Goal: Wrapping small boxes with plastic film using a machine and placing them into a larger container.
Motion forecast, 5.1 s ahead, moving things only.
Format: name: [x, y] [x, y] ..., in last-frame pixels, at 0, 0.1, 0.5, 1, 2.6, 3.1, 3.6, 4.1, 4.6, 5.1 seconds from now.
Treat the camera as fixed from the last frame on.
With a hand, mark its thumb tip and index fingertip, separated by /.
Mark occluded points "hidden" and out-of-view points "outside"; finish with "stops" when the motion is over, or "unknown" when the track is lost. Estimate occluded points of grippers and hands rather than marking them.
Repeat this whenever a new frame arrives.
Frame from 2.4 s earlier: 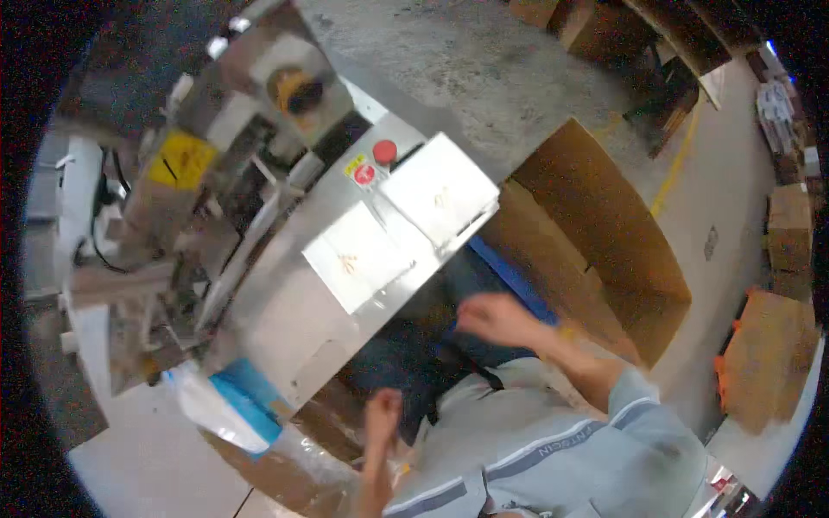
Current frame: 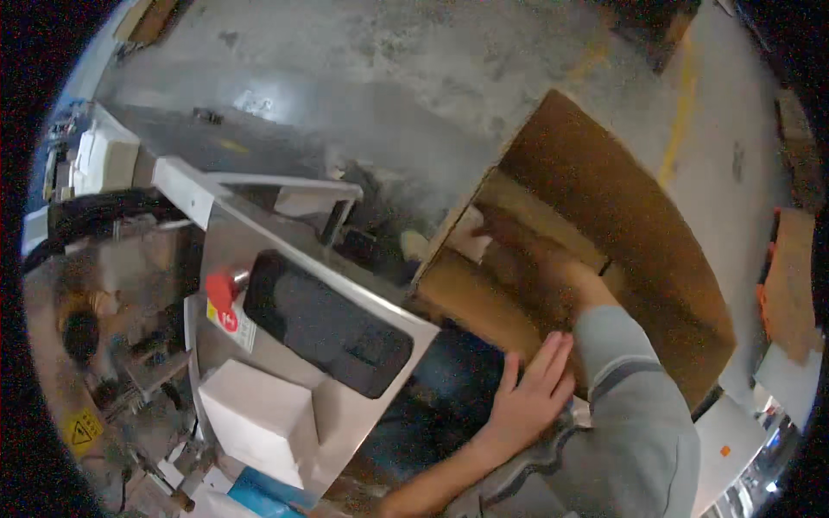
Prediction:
white wrapped tissue pack: [468, 234] [491, 227] [486, 231] [486, 231] [486, 231] hidden hidden hidden hidden hidden
white wrapped tissue pack: [259, 418] [259, 418] [259, 418] [259, 418] [511, 193] [519, 186] hidden hidden hidden hidden
clear plastic bag: hidden hidden hidden hidden hidden hidden hidden [252, 488] outside [370, 516]
left hand: [572, 386]/[571, 379] [582, 382]/[583, 373] [564, 380]/[566, 377] [436, 480]/[404, 473] [347, 410]/[324, 399] [362, 401]/[339, 396] [259, 515]/[245, 511] [244, 503]/[242, 499] outside [363, 498]/[373, 491]
right hand: [529, 266]/[527, 246] [509, 236]/[516, 216] [579, 296]/[589, 283] [606, 240]/[606, 229] [523, 209]/[522, 199] [540, 200]/[537, 187] [565, 273]/[556, 248] [538, 295]/[531, 244] outside outside

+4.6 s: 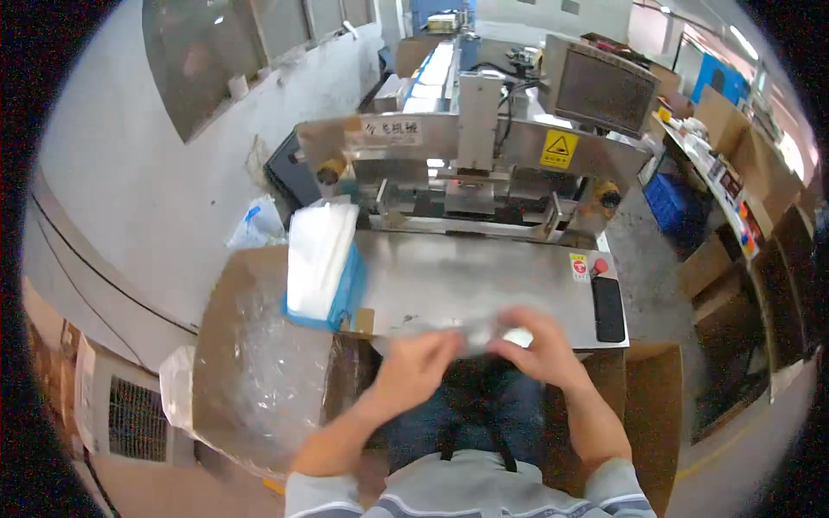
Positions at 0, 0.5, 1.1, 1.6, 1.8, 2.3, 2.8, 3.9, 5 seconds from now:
white wrapped tissue pack: hidden hidden hidden hidden hidden hidden hidden [470, 245] [501, 294]
clear plastic bag: [474, 337] [488, 376] [495, 355] [467, 269] [469, 246] [466, 249] [465, 254] hidden hidden
left hand: [452, 343]/[458, 336] [479, 369]/[475, 377] [479, 359]/[474, 356] [456, 243]/[446, 248] [458, 214]/[452, 214] [481, 300]/[468, 276] [484, 317]/[467, 292] unknown
right hand: [504, 341]/[509, 319] [518, 359]/[523, 353] [520, 361]/[526, 355] [499, 254]/[503, 256] [501, 219]/[503, 220] [482, 233]/[488, 213] [480, 229]/[490, 210] [502, 241]/[510, 225] [519, 291]/[523, 275]

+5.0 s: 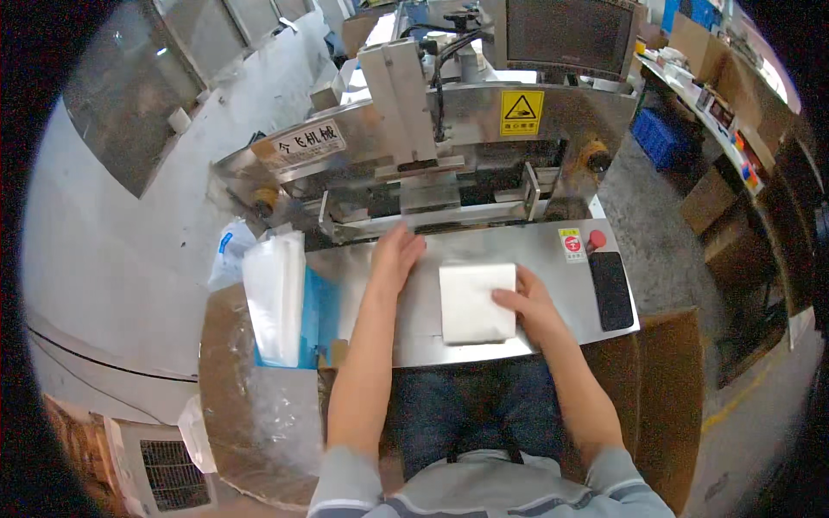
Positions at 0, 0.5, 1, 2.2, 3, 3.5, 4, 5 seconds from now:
white wrapped tissue pack: [477, 303] [493, 319] [423, 371] [567, 399] hidden hidden hidden hidden
clear plastic bag: hidden hidden hidden hidden hidden [289, 279] [260, 257] [481, 399]
left hand: [408, 224]/[415, 231] [288, 335]/[287, 334] [394, 375]/[404, 347] [519, 331]/[511, 300] [237, 253]/[241, 261] [271, 233]/[275, 235] [223, 217]/[222, 221] [460, 404]/[455, 396]
right hand: [498, 294]/[503, 267] [504, 327]/[528, 279] [467, 422]/[439, 412] [572, 412]/[564, 417] [661, 356]/[663, 346] [651, 355]/[654, 342] [635, 341]/[638, 321] [511, 376]/[514, 370]

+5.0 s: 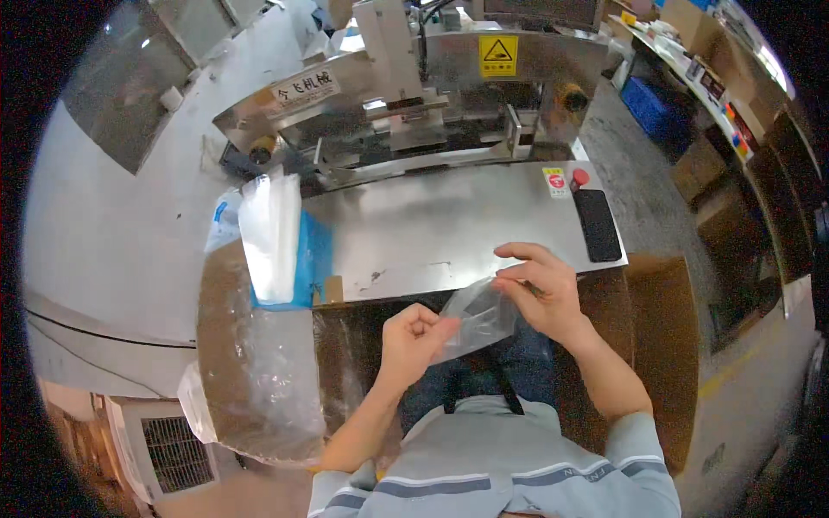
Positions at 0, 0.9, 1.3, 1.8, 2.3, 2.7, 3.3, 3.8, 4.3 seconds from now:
clear plastic bag: [475, 317] [473, 275] [431, 215] [427, 184] [427, 188] [425, 187] hidden hidden hidden
left hand: [454, 327]/[449, 321] [442, 271]/[431, 269] [409, 190]/[406, 193] [402, 151]/[395, 145] [464, 247]/[435, 222] [461, 247]/[429, 222] [436, 237]/[394, 220] [424, 237]/[387, 220] [410, 180]/[400, 179]
right hand: [504, 288]/[505, 280] [511, 264]/[520, 260] [465, 191]/[470, 191] [434, 159]/[439, 149] [433, 167]/[435, 141] [430, 152]/[434, 132] [435, 140]/[441, 129] [490, 218]/[492, 195] [453, 183]/[463, 176]

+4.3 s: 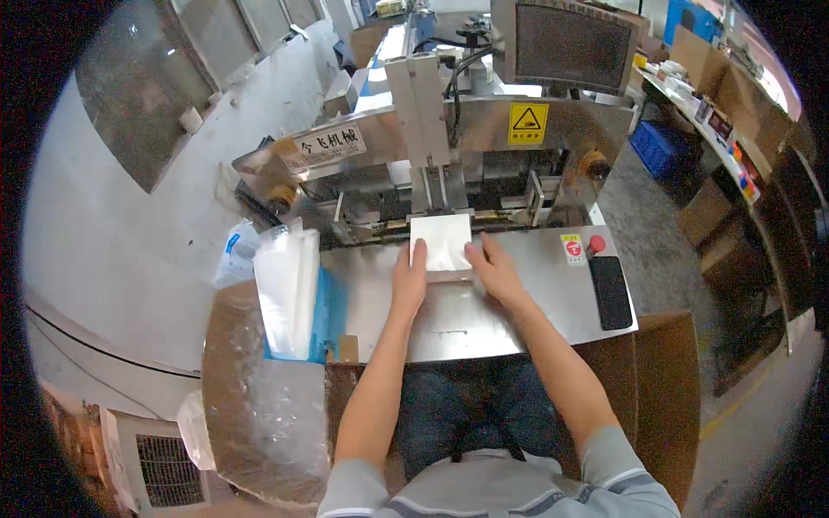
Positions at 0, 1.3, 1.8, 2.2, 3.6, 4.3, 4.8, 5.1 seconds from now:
white wrapped tissue pack: [442, 246] [519, 321] [434, 364] [550, 368] hidden hidden hidden hidden
clear plastic bag: hidden hidden hidden hidden hidden [293, 281] [280, 257] [236, 211]
left hand: [428, 245]/[417, 241] [332, 293]/[328, 278] [401, 360]/[419, 345] [513, 340]/[514, 311] [541, 340]/[541, 323] [259, 235]/[270, 245] [251, 212]/[254, 216] [201, 182]/[208, 181]
right hand: [470, 250]/[480, 240] [525, 358]/[539, 304] [478, 423]/[457, 417] [573, 369]/[562, 335] [603, 398]/[604, 396] [662, 340]/[662, 330] [635, 333]/[635, 322] [612, 325]/[613, 303]

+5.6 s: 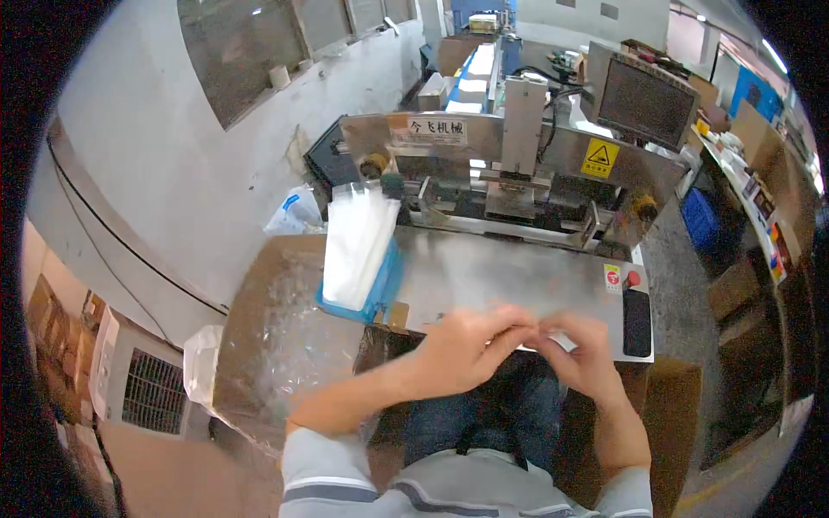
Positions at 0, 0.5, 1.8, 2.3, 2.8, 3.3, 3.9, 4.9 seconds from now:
white wrapped tissue pack: hidden hidden hidden hidden hidden [506, 243] [506, 243] [574, 325]
clear plastic bag: [534, 339] [515, 349] [500, 240] [502, 256] [504, 251] hidden hidden hidden
left hand: [529, 338]/[533, 325] [496, 345]/[490, 355] [489, 211]/[487, 209] [517, 317]/[499, 286] [518, 315]/[498, 285] [496, 302]/[467, 274] [480, 281]/[460, 267] [495, 228]/[497, 234]
right hand: [533, 351]/[542, 331] [551, 323]/[556, 317] [529, 219]/[533, 218] [516, 238]/[521, 213] [519, 220]/[525, 209] [519, 208]/[525, 199] [551, 292]/[558, 273] [585, 337]/[592, 309]

